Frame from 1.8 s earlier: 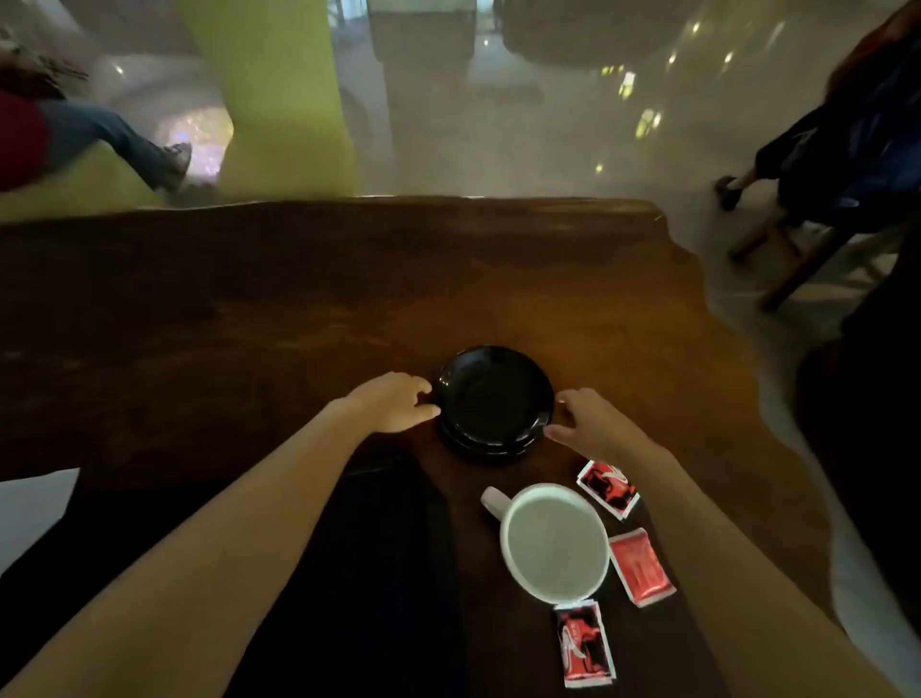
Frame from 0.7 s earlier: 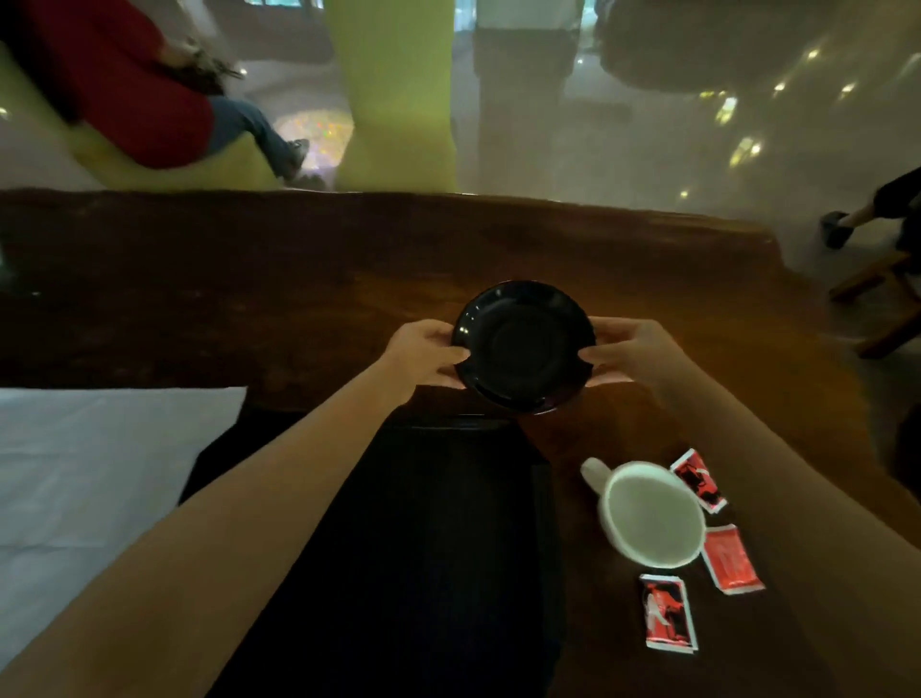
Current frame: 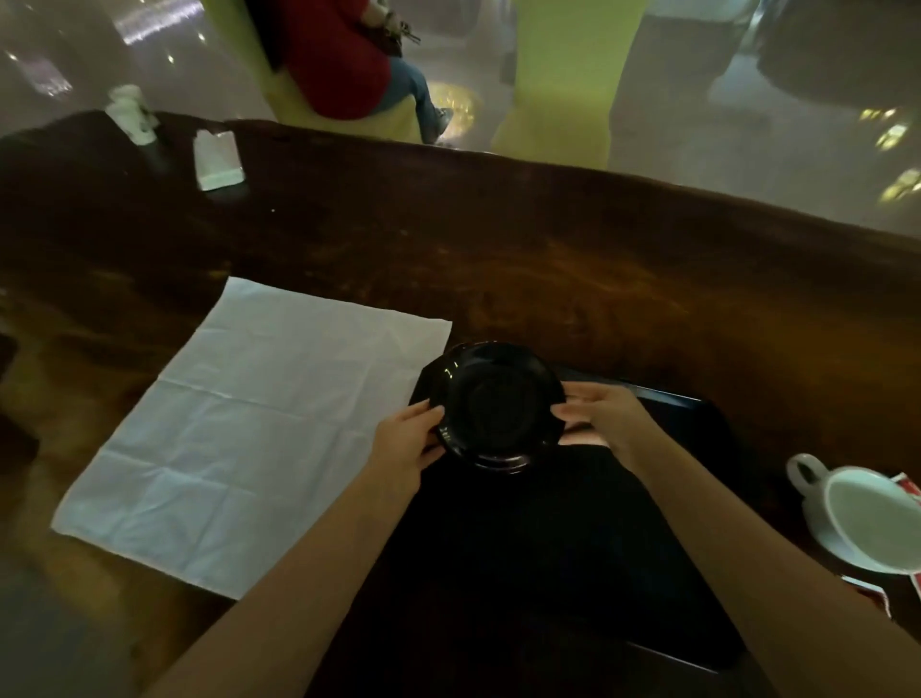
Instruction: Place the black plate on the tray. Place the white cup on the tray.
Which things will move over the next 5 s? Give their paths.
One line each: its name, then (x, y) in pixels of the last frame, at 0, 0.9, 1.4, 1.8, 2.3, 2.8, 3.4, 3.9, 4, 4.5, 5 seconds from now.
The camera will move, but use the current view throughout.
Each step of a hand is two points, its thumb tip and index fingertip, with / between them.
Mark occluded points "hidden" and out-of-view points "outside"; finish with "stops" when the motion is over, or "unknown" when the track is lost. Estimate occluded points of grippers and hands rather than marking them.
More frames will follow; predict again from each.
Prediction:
white cup: (868, 520) (868, 520) (868, 520) (868, 520) (868, 520) (868, 520) (860, 517) (887, 482) (881, 458) (693, 354) (516, 362)
left hand: (445, 415)/(443, 401) (465, 436)/(458, 416) (469, 436)/(458, 415) (462, 411)/(448, 381) (672, 467)/(657, 433) (805, 534)/(793, 489) (804, 468)/(815, 458) (821, 434)/(825, 441) (813, 414)/(819, 417) (626, 339)/(634, 328) (459, 354)/(466, 349)
right hand: (555, 417)/(549, 392) (555, 424)/(557, 405) (557, 420)/(561, 403) (580, 426)/(591, 409) (743, 529)/(751, 469) (896, 653)/(906, 610) (850, 572)/(889, 510) (875, 545)/(907, 470) (875, 522)/(910, 445) (695, 416)/(729, 329) (519, 411)/(542, 342)

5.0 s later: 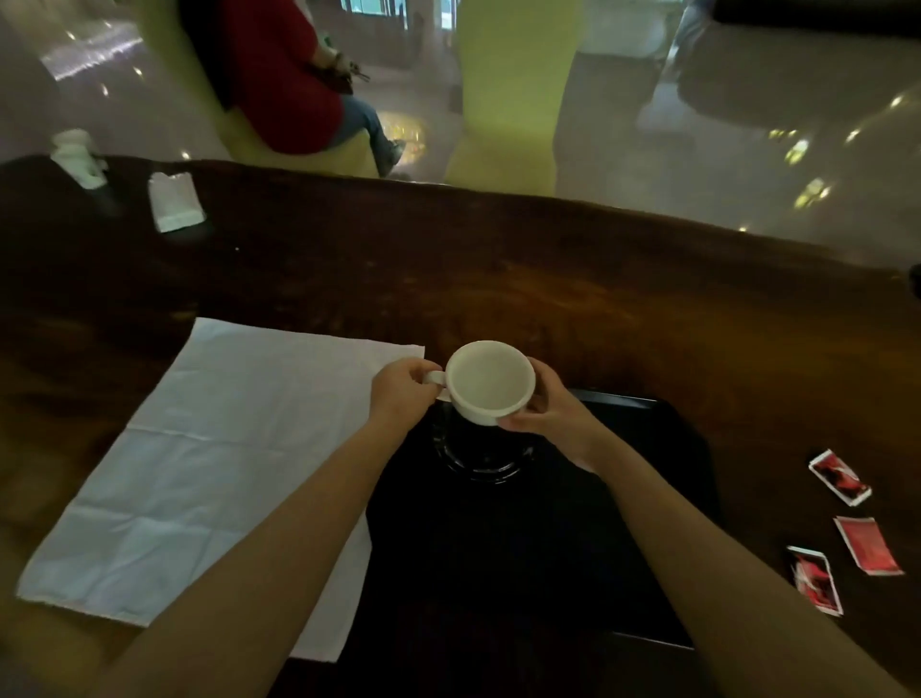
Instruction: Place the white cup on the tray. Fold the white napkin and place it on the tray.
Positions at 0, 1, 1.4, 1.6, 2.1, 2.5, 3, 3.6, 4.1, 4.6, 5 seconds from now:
white cup: (489, 381) (488, 420) stops
white cloth napkin: (223, 468) (223, 468) (223, 468) (223, 468) (223, 468) (223, 468) (223, 468) (219, 463) (152, 486) (137, 507) (199, 486)
left hand: (435, 378)/(441, 372) (437, 406)/(446, 409) (434, 414)/(445, 407) (425, 418)/(438, 391) (384, 483)/(384, 435) (271, 624)/(264, 562) (205, 641)/(219, 578) (70, 599)/(69, 598) outside outside (84, 416)/(95, 421)
right hand: (496, 427)/(511, 361) (491, 464)/(514, 403) (491, 467)/(513, 405) (509, 467)/(539, 407) (518, 497)/(541, 443) (403, 598)/(412, 517) (284, 670)/(300, 604) (260, 564)/(262, 563) (270, 582)/(273, 565) (295, 477)/(292, 477) (345, 406)/(343, 419)

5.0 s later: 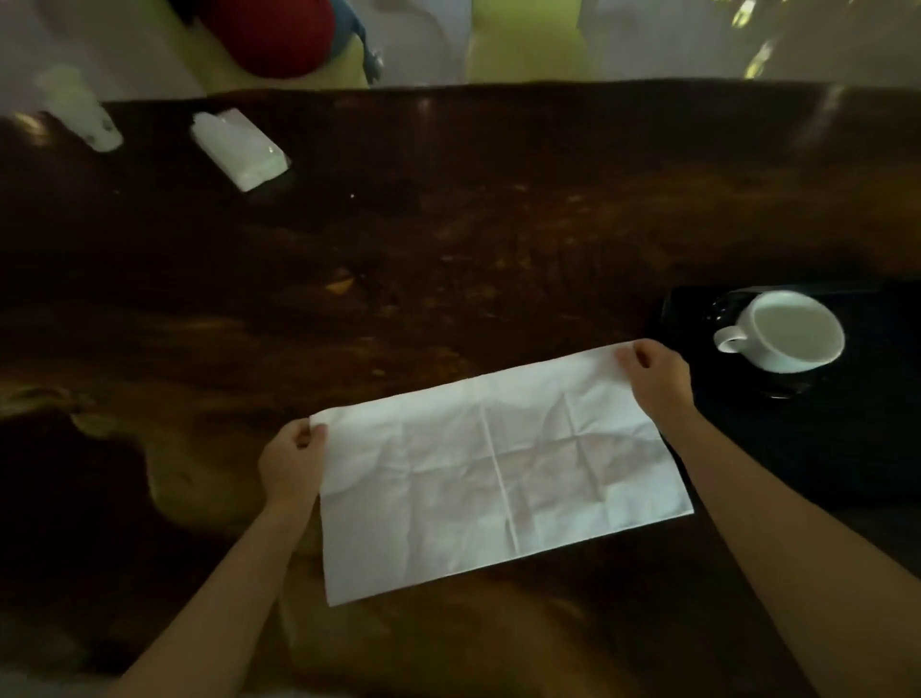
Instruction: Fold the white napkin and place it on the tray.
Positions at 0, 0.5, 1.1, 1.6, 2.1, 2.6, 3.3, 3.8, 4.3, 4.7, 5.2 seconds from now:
white cloth napkin: (492, 468) (488, 465) (496, 462) (499, 467) (501, 470) (501, 465) (490, 374) (490, 444) (480, 433) stops
left hand: (320, 422)/(321, 426) (385, 434)/(370, 399) (369, 452)/(328, 418) (439, 501)/(398, 461) (412, 514)/(378, 463) (359, 601)/(375, 555) (267, 339)/(266, 323) (303, 436)/(295, 424) (320, 428)/(323, 436) (325, 440)/(313, 430) (433, 441)/(412, 401)
right hand: (623, 348)/(623, 362) (513, 358)/(523, 336) (571, 389)/(576, 347) (507, 495)/(512, 440) (606, 477)/(614, 417) (668, 521)/(645, 495) (673, 300)/(658, 287) (643, 375)/(633, 377) (617, 364)/(623, 364) (614, 368)/(627, 358) (519, 415)/(516, 376)

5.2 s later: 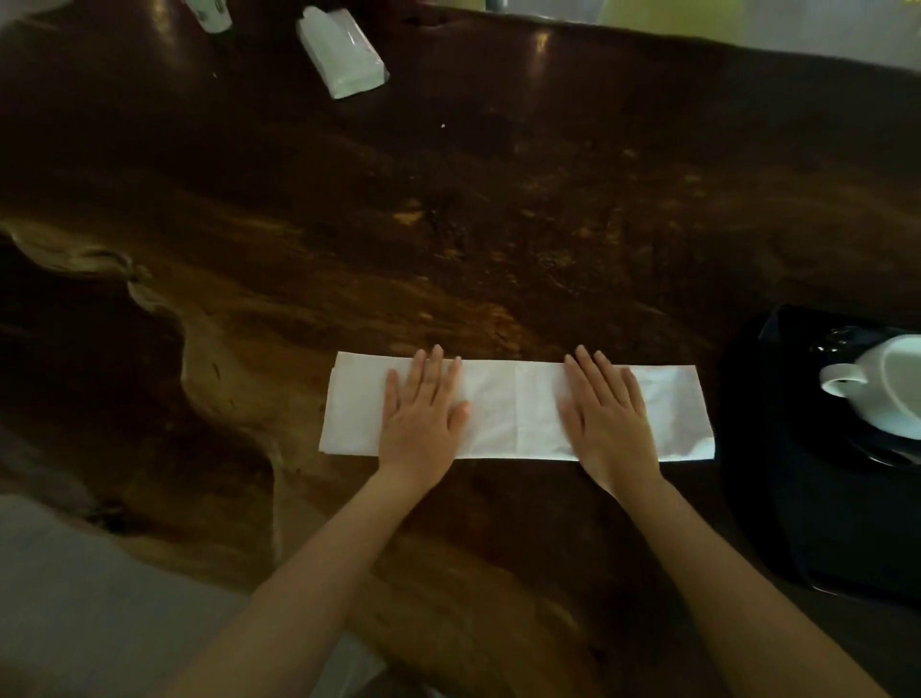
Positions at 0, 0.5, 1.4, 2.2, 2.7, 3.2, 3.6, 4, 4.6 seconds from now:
white cloth napkin: (515, 409) (515, 424) (474, 457) (545, 439) (593, 359) (687, 294) (673, 295) (602, 336) (513, 342)
left hand: (465, 400)/(453, 354) (414, 430)/(400, 377) (344, 542)/(369, 493) (336, 513)/(343, 513) (438, 516)/(430, 509) (443, 454)/(455, 464) (523, 446)/(521, 437) (410, 363)/(419, 368) (389, 296)/(394, 295)
right hand: (564, 398)/(571, 356) (591, 451)/(602, 392) (642, 458)/(638, 438) (684, 361)/(608, 365) unknown

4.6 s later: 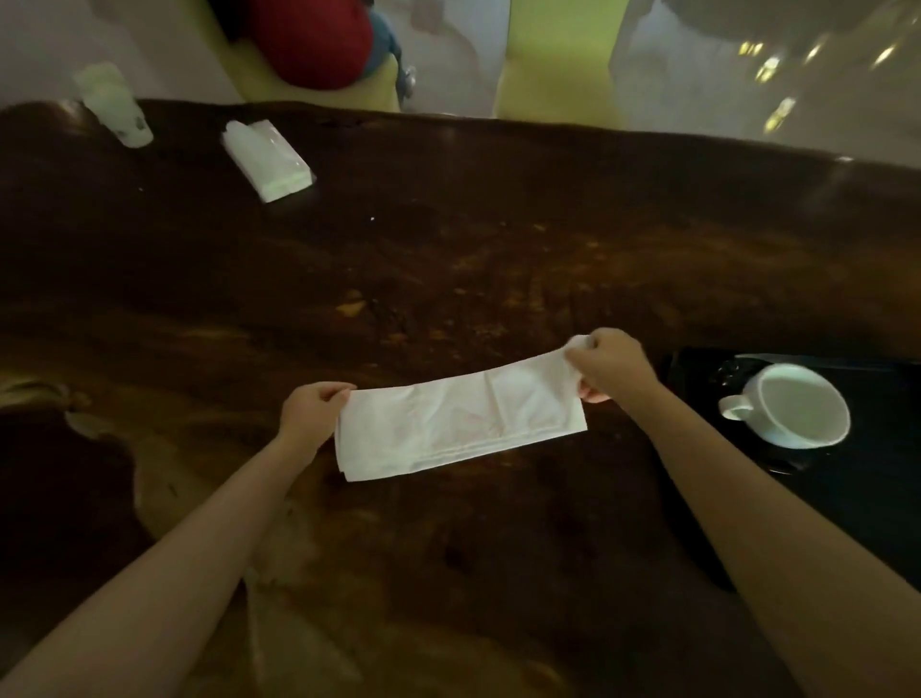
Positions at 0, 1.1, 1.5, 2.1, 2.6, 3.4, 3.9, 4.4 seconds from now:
white cloth napkin: (463, 417) (422, 422) (418, 433) (439, 440) (415, 440) (415, 445) (458, 382) (505, 380)
left hand: (342, 389)/(347, 385) (328, 407)/(345, 399) (327, 408)/(337, 399) (354, 417)/(358, 403) (374, 420)/(374, 409) (384, 419)/(376, 408) (414, 337)/(416, 329) (452, 315)/(464, 291)
right hand: (574, 346)/(577, 365) (344, 450)/(360, 459) (427, 400)/(427, 397) (506, 414)/(505, 411) (431, 432)/(435, 400) (432, 437)/(445, 409) (486, 342)/(489, 367) (544, 329)/(525, 363)

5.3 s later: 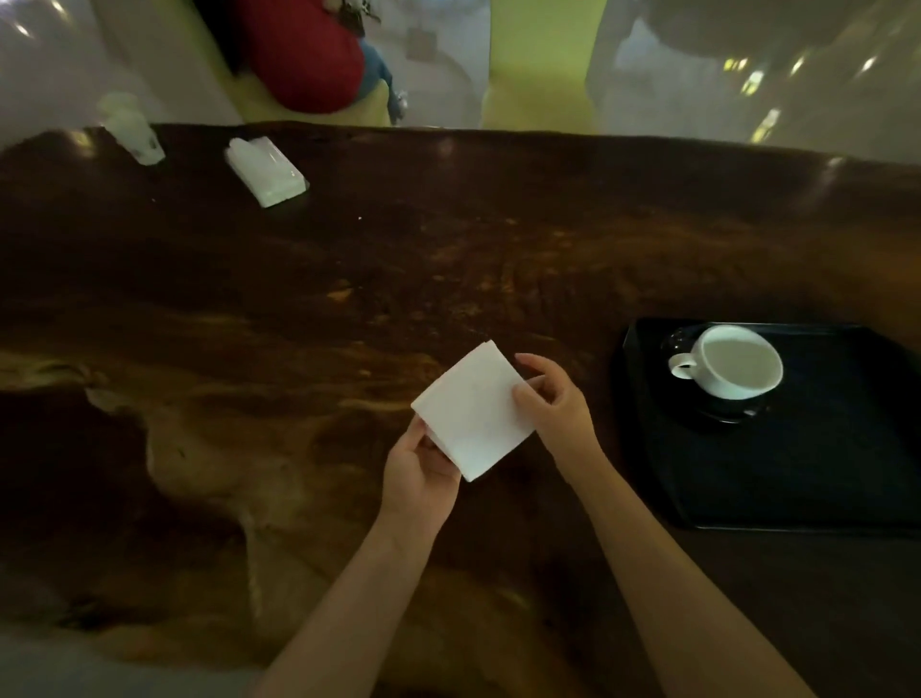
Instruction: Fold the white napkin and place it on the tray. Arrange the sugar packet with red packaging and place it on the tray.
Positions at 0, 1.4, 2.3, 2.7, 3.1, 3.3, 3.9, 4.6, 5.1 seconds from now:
white cloth napkin: (476, 409) (730, 406) (827, 383) (839, 382) stops
left hand: (429, 415)/(449, 402) (694, 360)/(685, 320) (817, 379)/(804, 354) (823, 389)/(814, 377) outside outside outside outside outside
right hand: (517, 379)/(516, 352) (799, 376)/(807, 362) (857, 368)/(865, 350) (875, 388)/(890, 363) outside outside outside outside outside

